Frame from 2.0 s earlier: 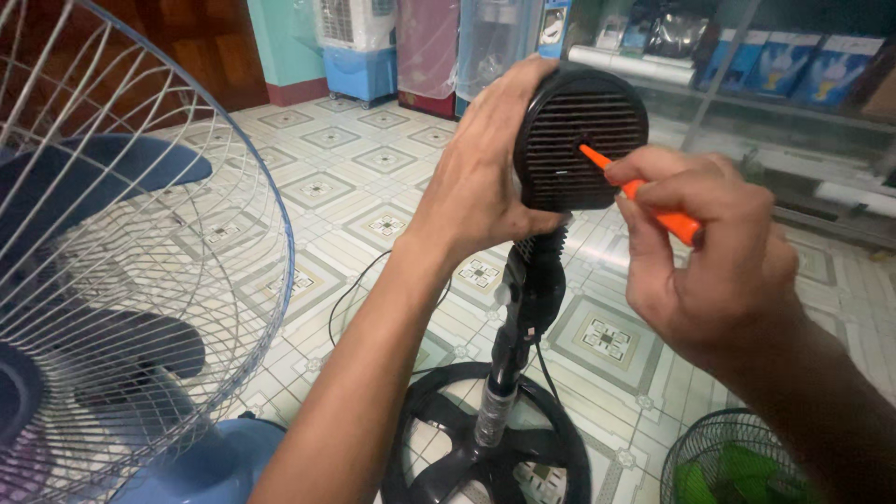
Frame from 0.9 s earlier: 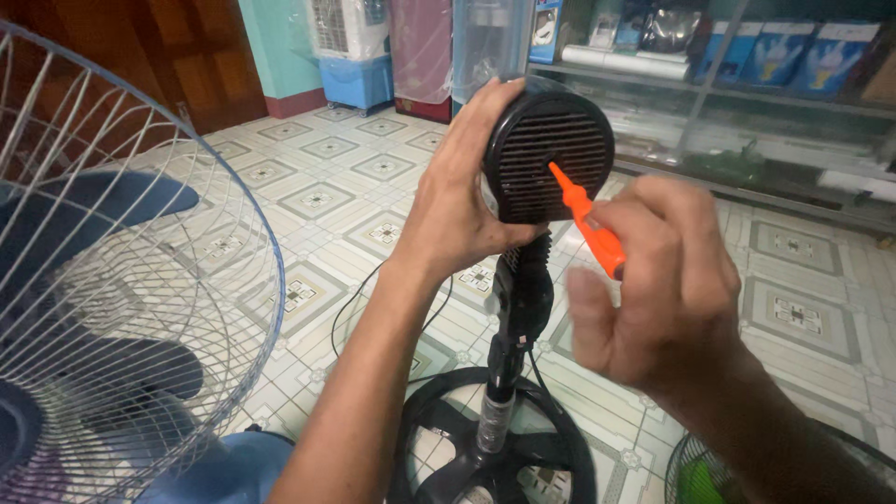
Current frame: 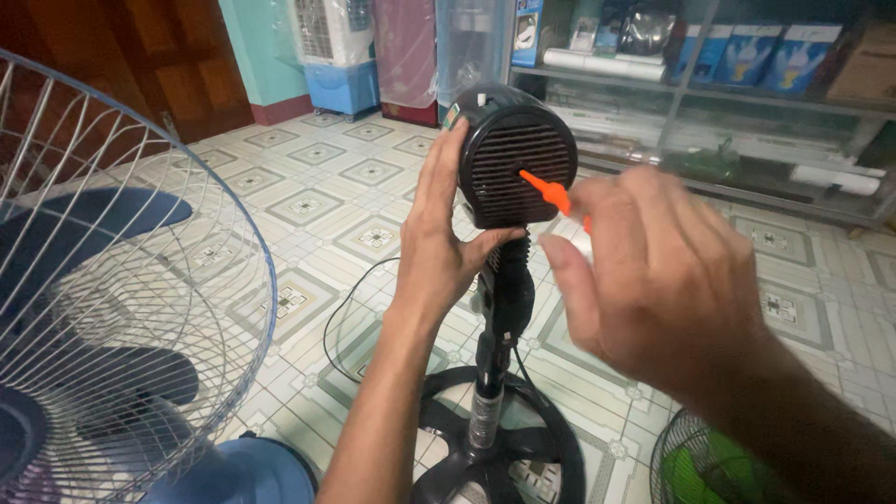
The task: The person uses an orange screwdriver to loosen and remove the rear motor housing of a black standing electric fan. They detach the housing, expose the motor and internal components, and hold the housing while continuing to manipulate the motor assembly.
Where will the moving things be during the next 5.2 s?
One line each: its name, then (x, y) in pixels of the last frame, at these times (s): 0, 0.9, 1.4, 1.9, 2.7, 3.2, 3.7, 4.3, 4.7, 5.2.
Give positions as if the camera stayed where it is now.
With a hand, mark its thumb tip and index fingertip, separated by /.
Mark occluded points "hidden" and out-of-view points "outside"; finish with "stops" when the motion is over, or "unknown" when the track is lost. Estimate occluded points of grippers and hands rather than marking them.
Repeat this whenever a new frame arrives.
orange screwdriver: (560, 200) (587, 181) (554, 197) (580, 174) (560, 119) (570, 99) (361, 201) (249, 189) (229, 183) (489, 240)
black vented fan motor housing: (514, 157) (521, 158) (503, 152) (511, 147) (514, 139) (510, 125) (448, 148) (378, 151) (367, 140) (490, 123)
left hand: (520, 235)/(461, 121) (525, 236)/(461, 116) (559, 201)/(434, 146) (552, 196)/(435, 143) (547, 204)/(441, 114) (553, 199)/(439, 113) (485, 219)/(397, 197) (416, 225)/(327, 171) (416, 210)/(316, 153) (521, 198)/(403, 135)
right hand: (561, 237)/(577, 203) (571, 211)/(599, 167) (548, 219)/(551, 183) (565, 200)/(571, 161) (553, 149)/(565, 114) (553, 129)/(564, 98) (273, 225)/(297, 238) (90, 218)/(125, 230) (92, 222)/(116, 214) (441, 237)/(471, 187)

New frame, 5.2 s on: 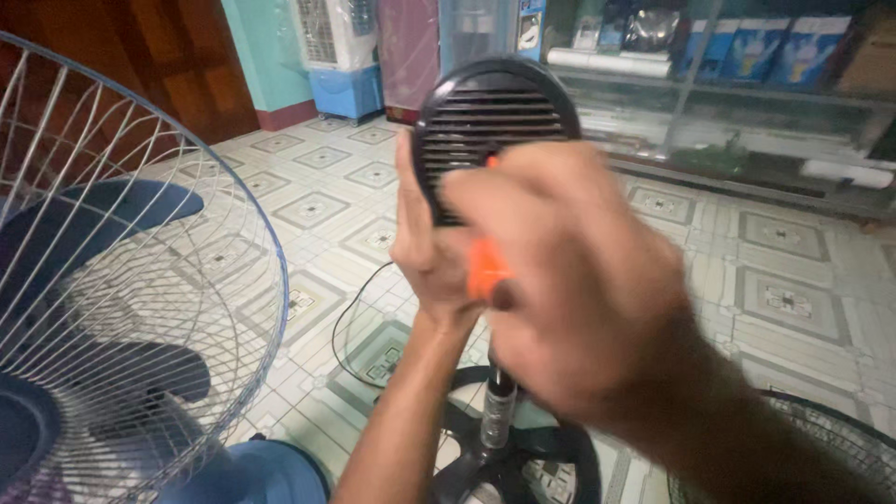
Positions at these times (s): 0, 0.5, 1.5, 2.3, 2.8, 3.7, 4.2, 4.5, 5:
orange screwdriver: (489, 252) (617, 263) (591, 170) (599, 175) (592, 171) (601, 177) (601, 173) (600, 170) (587, 166)
black vented fan motor housing: (494, 126) (557, 167) (542, 150) (549, 146) (540, 148) (545, 147) stops
left hand: (529, 206)/(402, 140) (585, 242)/(463, 159) (581, 215)/(462, 131) (590, 207)/(466, 128) (575, 215)/(456, 130) (575, 218)/(461, 130) (580, 215)/(464, 128) stops
right hand: (436, 249)/(465, 192) (595, 289)/(632, 259) (569, 181)/(600, 145) (578, 180)/(604, 153) (570, 179)/(594, 149) (581, 186)/(610, 159) (578, 189)/(618, 157) (587, 193)/(617, 159) (613, 204)/(665, 181)

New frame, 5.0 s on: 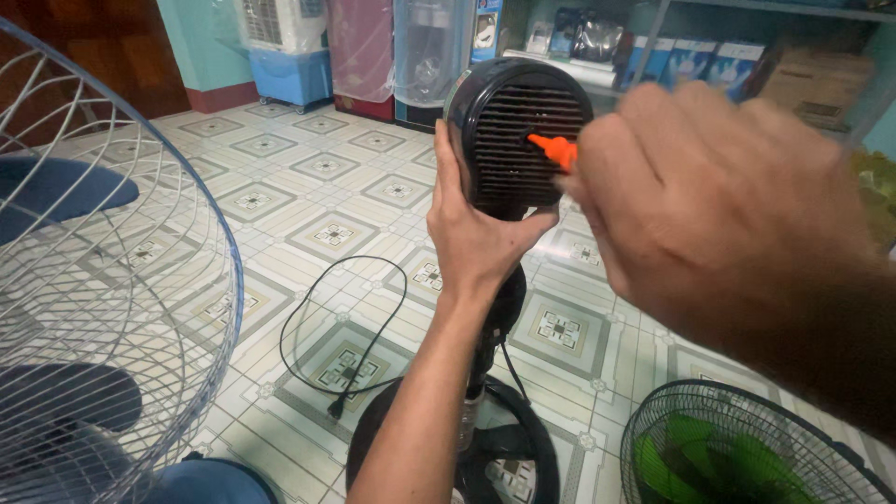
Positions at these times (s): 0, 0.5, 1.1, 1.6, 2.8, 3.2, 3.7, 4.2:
orange screwdriver: (564, 153) (575, 163) (561, 157) (574, 156) (533, 141) (526, 138) (551, 145) (535, 146)
black vented fan motor housing: (518, 133) (517, 133) (519, 134) (514, 138) (508, 131) (498, 132) (509, 133) (510, 134)
right hand: (589, 193)/(639, 171) (608, 208)/(652, 162) (582, 209)/(590, 160) (572, 212)/(595, 162) (557, 200)/(598, 164) (556, 198)/(594, 158) (589, 187)/(626, 142) (594, 193)/(609, 177)

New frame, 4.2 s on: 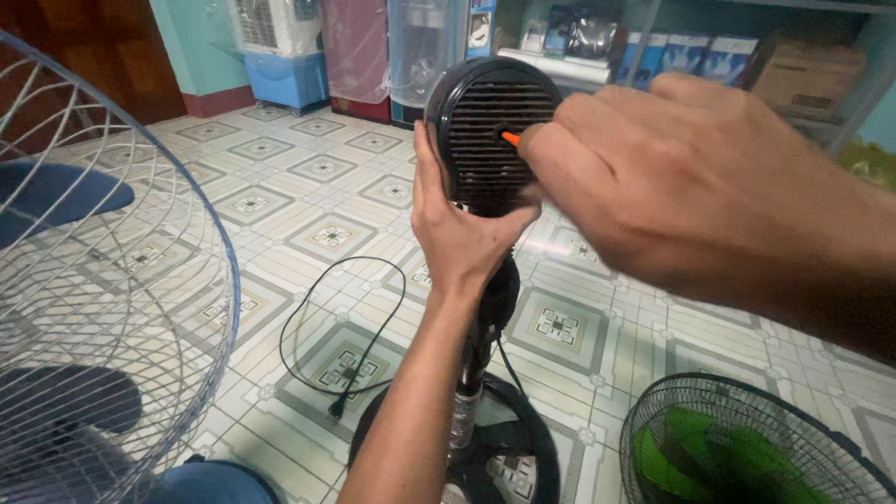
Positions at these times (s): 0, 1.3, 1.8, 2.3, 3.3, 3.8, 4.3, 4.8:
orange screwdriver: (515, 140) (543, 152) (527, 152) (568, 158) (587, 180) (580, 250) (601, 350) (637, 393)
black vented fan motor housing: (494, 129) (502, 132) (492, 132) (508, 132) (517, 132) (513, 161) (527, 197) (545, 214)
left hand: (532, 200)/(411, 118) (535, 199)/(415, 117) (536, 195)/(410, 125) (533, 202)/(413, 128) (523, 206)/(421, 123) (527, 250)/(415, 157) (556, 306)/(412, 191) (564, 338)/(415, 196)
right hand: (576, 186)/(591, 169) (583, 190)/(563, 170) (573, 195)/(561, 177) (619, 198)/(593, 169) (622, 231)/(611, 210) (610, 357)/(599, 299) (590, 437)/(586, 386) (573, 431)/(571, 381)

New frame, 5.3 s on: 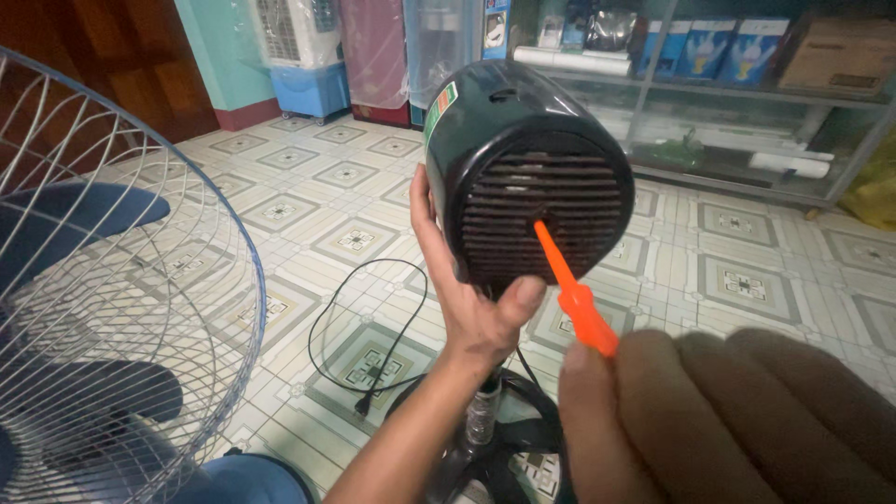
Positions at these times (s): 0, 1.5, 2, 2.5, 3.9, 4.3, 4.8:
orange screwdriver: (580, 305) (515, 183) (526, 196) (546, 180) (532, 159) (554, 170) (555, 172)
black vented fan motor housing: (528, 179) (501, 137) (507, 138) (513, 136) stops
left hand: (537, 283)/(417, 169) (503, 204)/(430, 142) (515, 206)/(431, 140) (524, 204)/(432, 138) (522, 203)/(436, 141) stops
right hand: (588, 430)/(586, 369) (524, 251)/(539, 242) (538, 257)/(546, 235) (582, 228)/(563, 203) (551, 210)/(604, 184) (584, 233)/(644, 204) (580, 232)/(592, 200)

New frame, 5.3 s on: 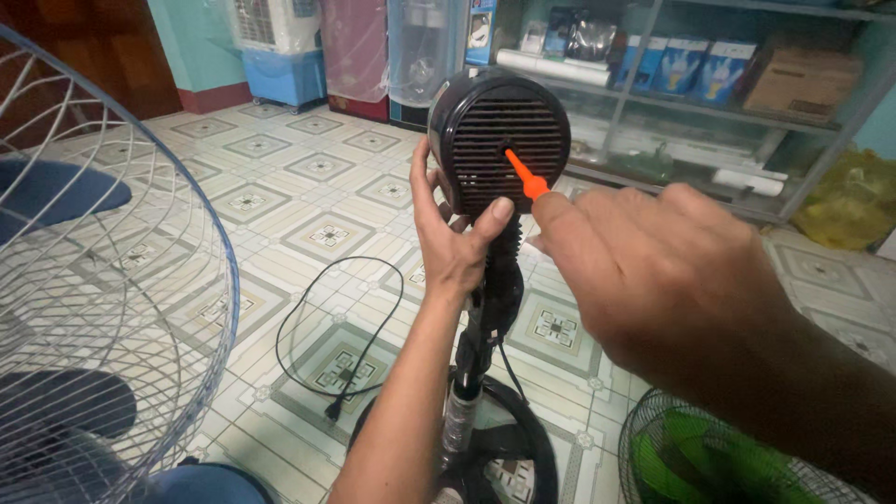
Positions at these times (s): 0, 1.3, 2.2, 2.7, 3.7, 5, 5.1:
orange screwdriver: (535, 188) (540, 182) (541, 207) (573, 219) (693, 435) (509, 202) (503, 195)
black vented fan motor housing: (500, 139) (503, 132) (502, 146) (516, 148) (602, 268) (495, 143) (490, 138)
left hand: (504, 204)/(423, 140) (489, 192)/(422, 133) (499, 205)/(422, 140) (511, 209)/(417, 134) (586, 380)/(458, 233) (473, 202)/(418, 140) (468, 197)/(417, 141)
right hand: (548, 242)/(561, 216) (569, 233)/(558, 204) (546, 263)/(557, 234) (586, 292)/(594, 263) (571, 369)/(583, 315) (527, 282)/(519, 237) (521, 270)/(516, 237)

